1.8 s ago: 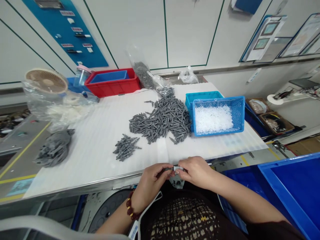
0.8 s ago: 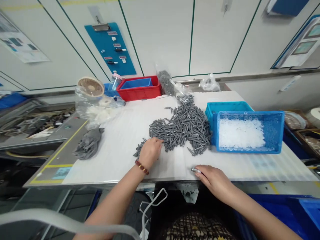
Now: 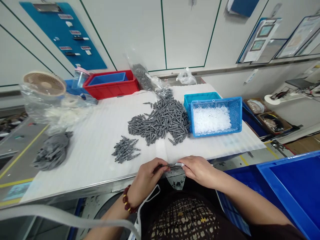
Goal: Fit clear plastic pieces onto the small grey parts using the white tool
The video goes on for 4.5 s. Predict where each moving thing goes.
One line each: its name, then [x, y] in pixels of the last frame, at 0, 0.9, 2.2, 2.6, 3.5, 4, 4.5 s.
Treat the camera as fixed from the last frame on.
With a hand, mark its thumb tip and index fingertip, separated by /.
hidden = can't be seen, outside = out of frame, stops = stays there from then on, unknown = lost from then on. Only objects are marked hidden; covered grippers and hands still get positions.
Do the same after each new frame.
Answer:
white tool with metal tip: [179, 165] [180, 171] [180, 166] [175, 160] [175, 168] [178, 169] [180, 171]
small grey part: [170, 165] [171, 172] [167, 168] hidden hidden hidden hidden
left hand: [166, 167]/[168, 166] [172, 174]/[174, 173] [163, 169]/[167, 167] [138, 145]/[144, 144] [168, 169]/[170, 169] [169, 172]/[174, 168] [170, 175]/[175, 173]
right hand: [183, 167]/[177, 166] [179, 174]/[184, 176] [178, 168]/[183, 171] [175, 162]/[174, 163] [179, 170]/[181, 172] [182, 172]/[182, 174] [178, 173]/[187, 175]

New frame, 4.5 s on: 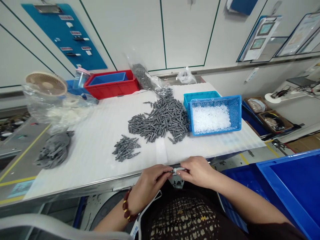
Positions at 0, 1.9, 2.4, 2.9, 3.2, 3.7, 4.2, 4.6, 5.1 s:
white tool with metal tip: [179, 169] [249, 129] [248, 131] [246, 130] [244, 129] [241, 122] [230, 127] [216, 131] [248, 127]
left hand: [169, 173]/[174, 171] [172, 142]/[174, 134] [177, 144]/[180, 139] [181, 145]/[183, 139] [183, 143]/[185, 138] [208, 121]/[208, 117] [216, 126]/[208, 129] [220, 136]/[217, 140] [215, 132]/[222, 123]
right hand: [177, 171]/[186, 173] [262, 131]/[254, 132] [256, 133]/[250, 133] [255, 132]/[249, 131] [248, 130]/[243, 130] [253, 124]/[247, 125] [246, 123]/[236, 127] [224, 134]/[215, 126] [265, 128]/[250, 131]

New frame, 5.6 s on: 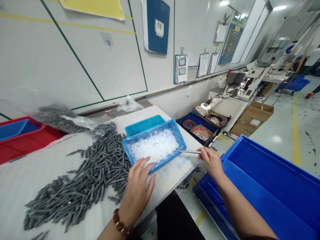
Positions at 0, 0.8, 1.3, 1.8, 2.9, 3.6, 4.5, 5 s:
white tool with metal tip: [191, 151] [192, 152] [187, 149] [184, 148] [174, 167] [179, 149] [179, 144] [182, 141]
left hand: [152, 175]/[156, 165] [153, 176]/[157, 169] [154, 175]/[158, 167] [160, 150]/[161, 142] [173, 177]/[172, 170] [150, 175]/[153, 166] [148, 178]/[153, 169] [148, 178]/[152, 170]
right hand: [202, 148]/[197, 152] [201, 153]/[195, 153] [195, 150]/[190, 151] [195, 146]/[190, 149] [179, 164]/[172, 160] [190, 147]/[185, 148] [188, 143]/[184, 146] [190, 137]/[186, 143]

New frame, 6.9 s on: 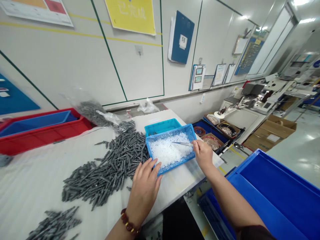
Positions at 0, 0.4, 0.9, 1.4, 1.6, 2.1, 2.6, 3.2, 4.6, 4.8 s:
white tool with metal tip: [185, 143] [182, 142] [185, 143] [179, 145] [177, 144] [181, 148] [177, 158] [182, 135] [180, 165] [194, 137]
left hand: [159, 175]/[161, 165] [158, 176]/[161, 166] [158, 175]/[161, 166] [157, 176]/[161, 167] [156, 170]/[158, 161] [165, 150]/[162, 153] [175, 160]/[173, 158] [157, 161]/[159, 151] [176, 166]/[176, 162] [171, 165]/[171, 152]
right hand: [195, 141]/[191, 144] [190, 138]/[187, 144] [194, 138]/[191, 144] [186, 140]/[183, 145] [185, 139]/[182, 144] [192, 140]/[190, 149] [181, 153]/[177, 160] [188, 129]/[188, 137] [187, 156]/[183, 165] [203, 132]/[200, 140]

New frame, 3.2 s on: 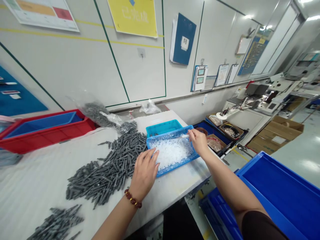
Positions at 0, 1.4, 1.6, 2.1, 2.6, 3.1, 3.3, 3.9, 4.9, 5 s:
white tool with metal tip: [182, 137] [180, 166] [195, 138] [192, 136] [197, 137] [202, 145] [200, 147] [195, 144] [205, 148] [203, 149]
left hand: [157, 162]/[159, 153] [176, 168]/[177, 163] [171, 166]/[171, 154] [167, 168]/[169, 159] [166, 169]/[168, 160] [164, 171]/[167, 163] stops
right hand: [189, 131]/[188, 138] [188, 158]/[183, 166] [204, 134]/[200, 142] [199, 132]/[198, 138] [207, 131]/[204, 140] [212, 140]/[208, 146] [209, 141]/[206, 148] [204, 140]/[201, 147] [213, 143]/[210, 150] [212, 144]/[208, 150]

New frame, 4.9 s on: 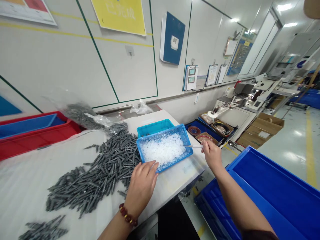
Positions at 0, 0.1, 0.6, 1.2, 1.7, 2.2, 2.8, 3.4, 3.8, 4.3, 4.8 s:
white tool with metal tip: [195, 146] [194, 147] [189, 157] [182, 156] [179, 153] [169, 166] [174, 143] [178, 147] [176, 148] [175, 146] [169, 162]
left hand: [156, 173]/[158, 165] [156, 173]/[159, 165] [156, 173]/[159, 165] [155, 172]/[158, 165] [163, 156]/[160, 157] [164, 168]/[166, 164] [146, 175]/[147, 165] [147, 176]/[148, 166] [146, 176]/[148, 167] [150, 161]/[151, 153] [160, 166]/[157, 170]
right hand: [203, 141]/[200, 147] [202, 141]/[199, 148] [198, 149]/[195, 156] [190, 149]/[188, 157] [189, 144]/[187, 153] [173, 158]/[172, 167] [182, 137]/[180, 145] [187, 139]/[185, 146] [185, 141]/[183, 149] [184, 139]/[182, 147] [176, 150]/[175, 158]

